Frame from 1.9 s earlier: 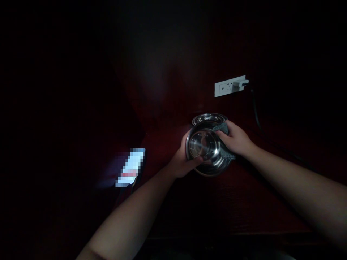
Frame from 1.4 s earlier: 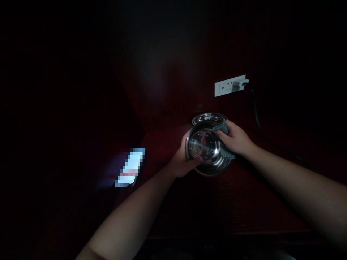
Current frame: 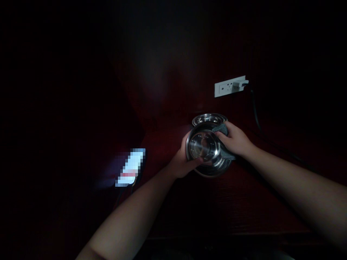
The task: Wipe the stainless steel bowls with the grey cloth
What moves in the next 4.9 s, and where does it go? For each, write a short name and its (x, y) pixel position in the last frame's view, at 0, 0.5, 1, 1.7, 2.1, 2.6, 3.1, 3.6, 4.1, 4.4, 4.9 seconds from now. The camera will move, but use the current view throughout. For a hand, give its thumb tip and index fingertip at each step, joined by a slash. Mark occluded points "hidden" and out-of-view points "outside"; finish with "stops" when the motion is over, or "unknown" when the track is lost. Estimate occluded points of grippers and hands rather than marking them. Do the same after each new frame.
stainless steel bowl: (209, 149) (208, 151) (204, 143) (207, 147) (208, 146) (206, 145) (207, 146) (207, 147) stops
left hand: (204, 162)/(194, 131) (201, 159)/(194, 131) (198, 155)/(187, 128) (204, 160)/(192, 129) (204, 161)/(192, 130) (204, 160)/(188, 127) (204, 161)/(191, 129) (204, 161)/(192, 129) stops

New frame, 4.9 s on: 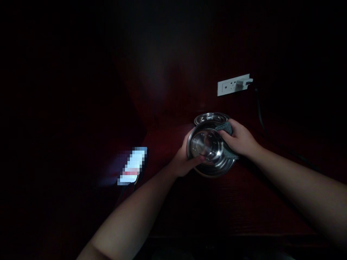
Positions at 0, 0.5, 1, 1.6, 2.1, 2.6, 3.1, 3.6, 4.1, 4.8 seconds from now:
stainless steel bowl: (211, 149) (211, 150) (208, 135) (206, 137) (207, 138) (207, 138) (209, 139) (202, 139) (203, 138) (207, 138)
grey cloth: (227, 143) (226, 143) (229, 136) (226, 138) (225, 138) (225, 138) (225, 138) (225, 138) (222, 139) (218, 142)
left hand: (206, 160)/(196, 129) (206, 160)/(197, 129) (203, 157)/(185, 126) (203, 153)/(187, 126) (204, 154)/(188, 126) (203, 154)/(188, 126) (203, 154)/(191, 126) (198, 149)/(184, 126) (199, 149)/(187, 126) (209, 161)/(191, 125)
right hand: (219, 131)/(219, 129) (218, 132)/(219, 129) (225, 124)/(232, 127) (222, 127)/(225, 128) (221, 127)/(223, 126) (221, 127)/(223, 125) (221, 128)/(223, 126) (218, 131)/(221, 125) (217, 128)/(216, 127) (215, 132)/(215, 130)

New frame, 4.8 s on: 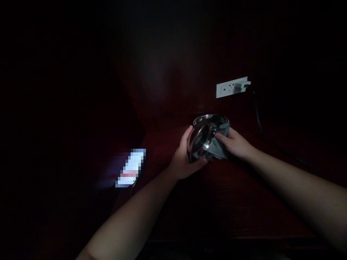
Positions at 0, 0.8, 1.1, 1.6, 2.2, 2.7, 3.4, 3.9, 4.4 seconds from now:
left hand: (209, 163)/(191, 127) (204, 158)/(191, 126) (205, 158)/(192, 126) (205, 159)/(194, 127) (209, 165)/(185, 127) (207, 160)/(189, 126) (206, 161)/(189, 127) (206, 160)/(190, 127) (207, 157)/(182, 126)

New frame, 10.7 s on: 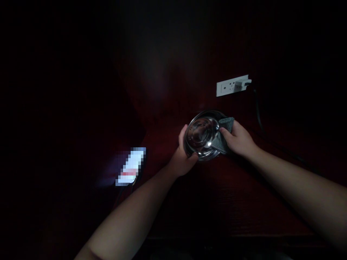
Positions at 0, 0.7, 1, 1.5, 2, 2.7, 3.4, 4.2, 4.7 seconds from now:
left hand: (202, 153)/(185, 125) (200, 151)/(183, 125) (200, 151)/(184, 125) (202, 152)/(186, 125) (207, 159)/(184, 126) (199, 152)/(185, 126) (203, 155)/(187, 127) (199, 152)/(188, 127) (199, 153)/(188, 127)

